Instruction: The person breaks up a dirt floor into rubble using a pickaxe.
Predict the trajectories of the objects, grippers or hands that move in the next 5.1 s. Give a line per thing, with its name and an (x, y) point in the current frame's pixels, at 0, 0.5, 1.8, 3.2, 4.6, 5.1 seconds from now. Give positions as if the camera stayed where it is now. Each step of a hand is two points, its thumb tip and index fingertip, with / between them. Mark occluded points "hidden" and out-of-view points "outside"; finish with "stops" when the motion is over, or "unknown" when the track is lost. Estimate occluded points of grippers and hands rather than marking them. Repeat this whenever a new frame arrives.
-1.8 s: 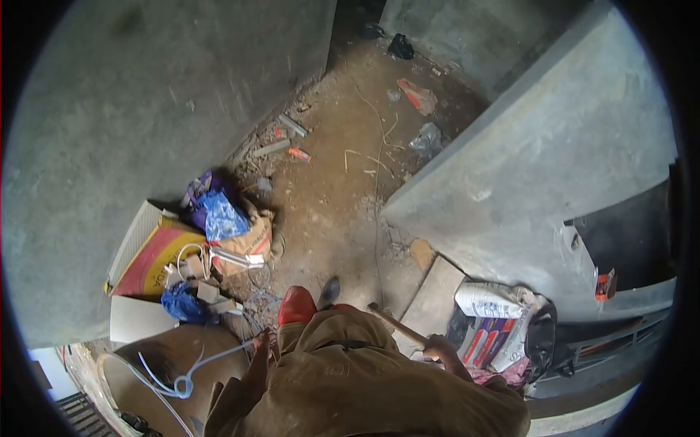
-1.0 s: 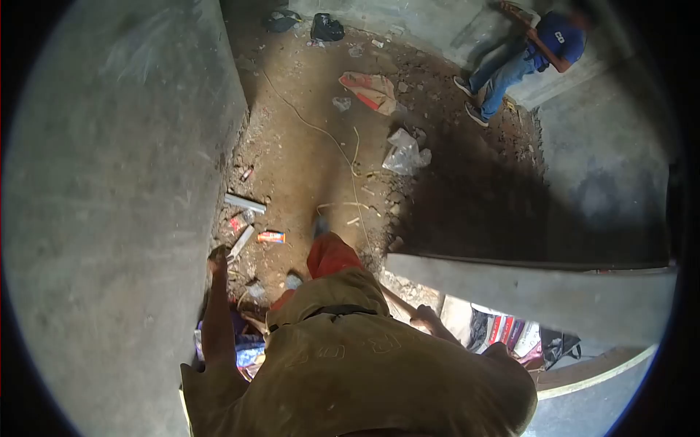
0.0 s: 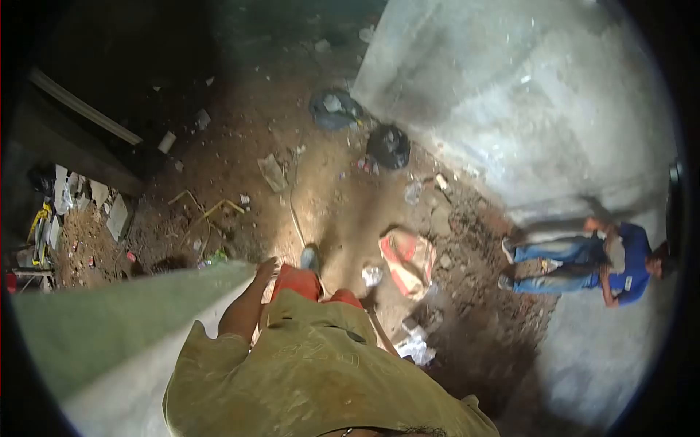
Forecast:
wooden-handled pickaxe (hoe): (381, 331) (388, 207) (334, 60) (378, 12) (508, 89) (502, 95)
left hand: (276, 259)/(277, 261) (274, 165)/(274, 170) unknown
right hand: (396, 364)/(403, 363) (411, 230)/(414, 223) (328, 59)/(336, 67) (380, 11)/(377, 13) (505, 74)/(505, 77) (503, 94)/(500, 97)

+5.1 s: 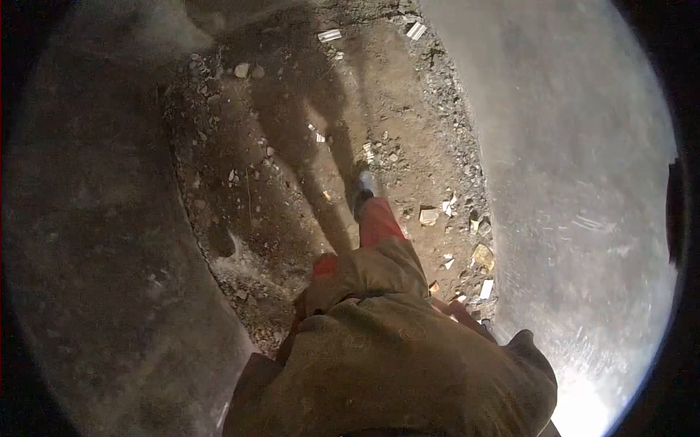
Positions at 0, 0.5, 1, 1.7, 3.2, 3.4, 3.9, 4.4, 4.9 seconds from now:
wooden-handled pickaxe (hoe): (440, 307) (418, 157) (381, 7) (388, 5) outside outside outside (435, 16) (468, 90)
left hand: (302, 284)/(302, 284) (280, 175)/(283, 181) outside/(272, 1) (337, 22)/(335, 28) outside outside outside outside outside/(430, 2)
right hand: (431, 307)/(441, 304) (440, 187)/(451, 187) (399, 34)/(407, 34) (410, 25)/(417, 26) outside/(380, 0) outside/(380, 3) outside (425, 8)/(427, 13) (456, 71)/(463, 87)

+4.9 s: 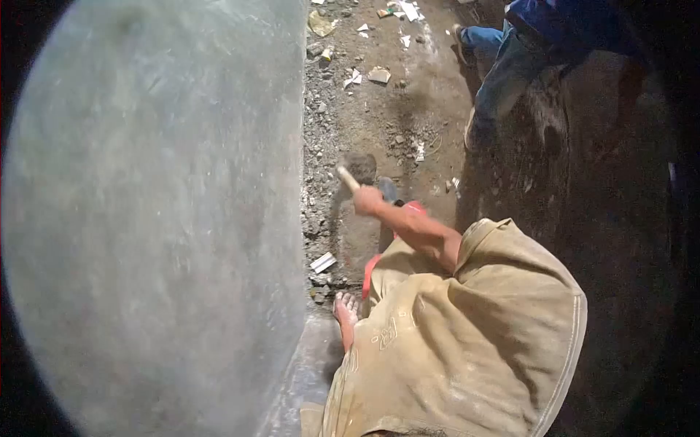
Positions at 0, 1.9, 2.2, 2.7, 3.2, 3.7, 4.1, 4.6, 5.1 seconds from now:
wooden-handled pickaxe (hoe): (350, 180) (394, 127) (399, 128) (408, 129) (401, 171) (357, 228) (331, 230) (337, 231) (354, 251)
left hand: (338, 295)/(340, 292) (367, 56)/(364, 60) (408, 51)/(409, 57) (400, 48)/(399, 52) (395, 38)/(393, 42) (434, 58)/(431, 63) (451, 158)/(447, 154) (451, 276)/(452, 272) (436, 323)/(436, 317)
right hand: (359, 203)/(353, 185) (379, 119)/(384, 124) (380, 140)/(377, 142) (383, 136)/(379, 142) (379, 175)/(385, 184) (345, 222)/(341, 226) (315, 215)/(316, 214) (322, 212)/(320, 212) (363, 215)/(360, 210)

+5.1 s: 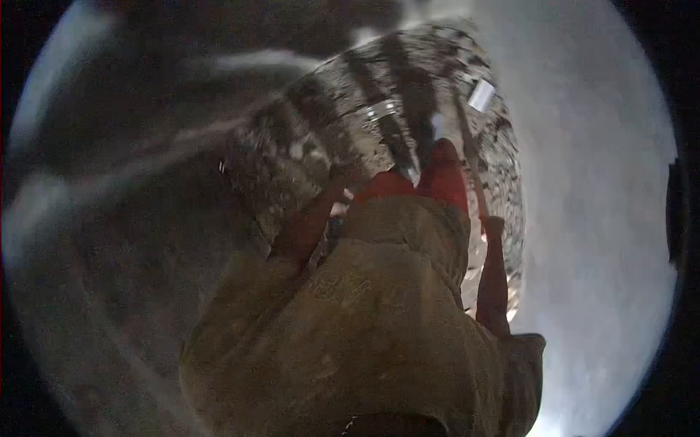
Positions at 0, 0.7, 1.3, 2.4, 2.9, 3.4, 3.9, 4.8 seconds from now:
wooden-handled pickaxe (hoe): (472, 164) (492, 163) (348, 104) (410, 53) (407, 59) (380, 81) (411, 47) (415, 50)
left hand: (356, 159)/(358, 159) (396, 82)/(393, 85) (374, 94)/(371, 99) (434, 50)/(432, 48) (428, 59)/(424, 58) (386, 84)/(383, 84) (436, 50)/(432, 49) (415, 59)/(411, 58)
right hand: (478, 218)/(483, 225) (481, 186)/(481, 191) (278, 180)/(291, 188) (366, 69)/(373, 73) (356, 73)/(357, 80) (318, 121)/(319, 127) (347, 68)/(357, 72) (338, 85)/(344, 89)

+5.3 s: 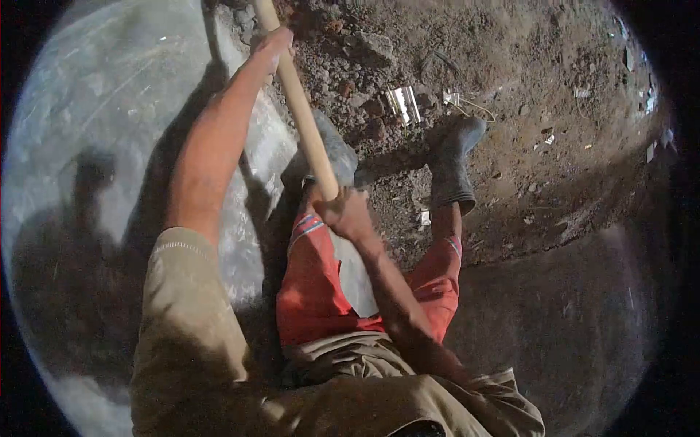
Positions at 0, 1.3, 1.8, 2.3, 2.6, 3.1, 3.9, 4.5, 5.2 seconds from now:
wooden-handled pickaxe (hoe): (291, 85) (269, 105) (242, 114) (339, 159) (429, 185) (255, 64) (212, 91) (228, 45) (298, 75)
left hand: (293, 37)/(292, 42) (270, 44)/(273, 54) (270, 110)/(269, 119) (340, 120)/(335, 125) (432, 156)/(426, 165) (309, 78)/(304, 91) (274, 64)/(265, 64) (274, 42)/(273, 49) (299, 51)/(296, 58)
right hand: (321, 205)/(333, 197) (336, 236)/(344, 217) (350, 255)/(358, 240) (389, 278)/(400, 272) (466, 306)/(470, 298) (373, 208)/(382, 188) (337, 130)/(339, 112) (334, 133)/(335, 119) (333, 205)/(344, 203)

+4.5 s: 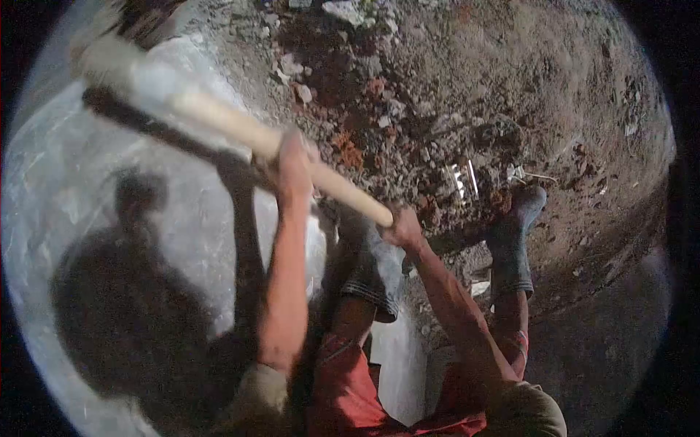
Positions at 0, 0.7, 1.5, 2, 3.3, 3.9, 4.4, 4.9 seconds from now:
wooden-handled pickaxe (hoe): (238, 127) (337, 187) (497, 322) (294, 180) (434, 314) (340, 257) (328, 232) (348, 247)
left hand: (297, 129)/(297, 137) (334, 142)/(331, 151) (512, 307)/(507, 312) (329, 147)/(322, 156) (429, 270)/(428, 272) (373, 215)/(368, 222) (346, 222)/(336, 215) (336, 184)/(331, 186)
right hand: (382, 227)/(382, 210) (387, 344)/(399, 333) (526, 420)/(533, 410) (409, 335)/(424, 313) (474, 418)/(474, 409) (440, 384)/(452, 362) (399, 364)/(413, 352) (388, 376)/(405, 367)

